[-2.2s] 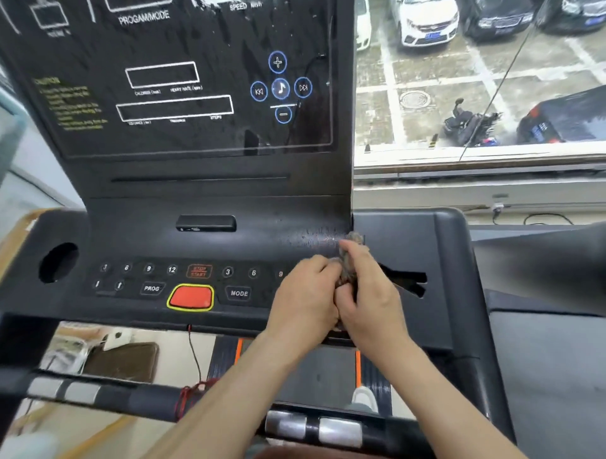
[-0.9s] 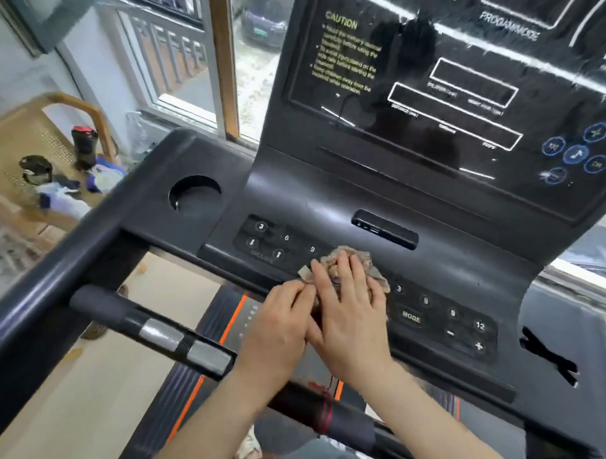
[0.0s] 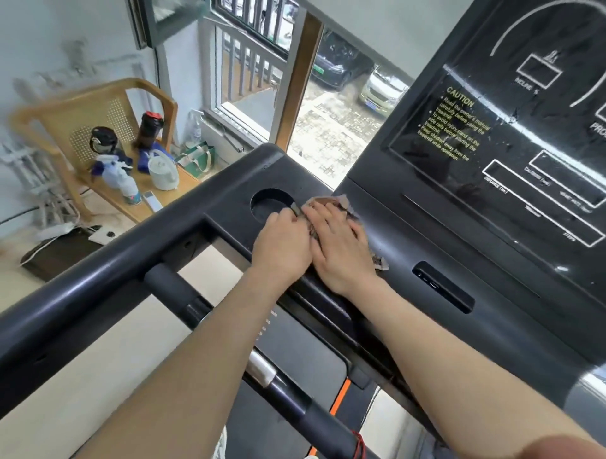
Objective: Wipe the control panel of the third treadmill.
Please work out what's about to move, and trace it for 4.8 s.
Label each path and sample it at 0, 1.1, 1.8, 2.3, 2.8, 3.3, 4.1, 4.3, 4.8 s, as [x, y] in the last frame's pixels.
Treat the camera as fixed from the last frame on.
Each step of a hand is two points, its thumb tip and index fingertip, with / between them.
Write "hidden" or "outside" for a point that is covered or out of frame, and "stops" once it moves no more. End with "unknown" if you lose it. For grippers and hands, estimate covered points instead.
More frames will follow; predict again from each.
striped brown rag: [333, 220] [444, 303] [484, 300] [441, 291] [424, 308] [557, 411] [560, 444] [569, 458] outside
left hand: [301, 230]/[299, 221] [421, 312]/[424, 299] [453, 338]/[444, 324] [401, 317]/[396, 299] [382, 309]/[379, 303] [517, 402]/[507, 393] [514, 433]/[526, 432] [540, 441]/[531, 434] [477, 445]/[471, 449]
right hand: [312, 237]/[306, 210] [422, 331]/[418, 294] [452, 304]/[444, 284] [411, 302]/[399, 278] [393, 319]/[376, 281] [533, 428]/[523, 374] [566, 441]/[579, 407] [597, 455]/[590, 420] outside/[512, 435]

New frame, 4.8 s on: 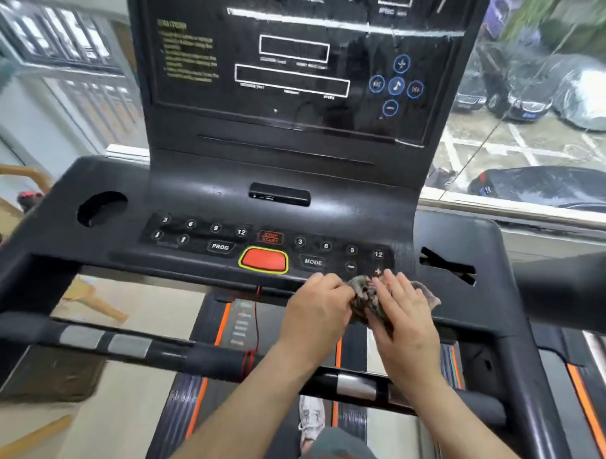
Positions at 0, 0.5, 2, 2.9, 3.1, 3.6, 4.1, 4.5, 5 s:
striped brown rag: [383, 298] [232, 270] [172, 213] [149, 183] [150, 101] outside outside [385, 96] [349, 210]
left hand: [342, 302]/[342, 307] [189, 269]/[196, 259] [121, 250]/[133, 238] [154, 195]/[139, 167] [165, 137]/[123, 83] outside [382, 8]/outside [380, 137]/[386, 103] [344, 227]/[351, 216]
right hand: [371, 306]/[375, 279] [265, 268]/[265, 239] [154, 246]/[148, 224] [145, 171]/[147, 167] [129, 81]/[145, 69] outside outside [387, 134]/[415, 93] [357, 234]/[355, 206]

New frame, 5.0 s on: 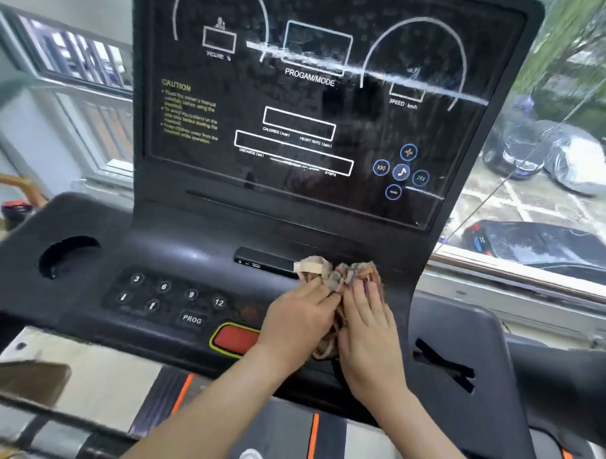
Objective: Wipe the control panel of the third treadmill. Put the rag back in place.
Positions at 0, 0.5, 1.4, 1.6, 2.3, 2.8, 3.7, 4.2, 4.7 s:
striped brown rag: [339, 289] [160, 451] hidden hidden hidden hidden hidden hidden hidden
left hand: [332, 308]/[341, 296] [159, 400]/[162, 397] unknown
right hand: [345, 319]/[347, 284] [146, 365]/[150, 392] unknown

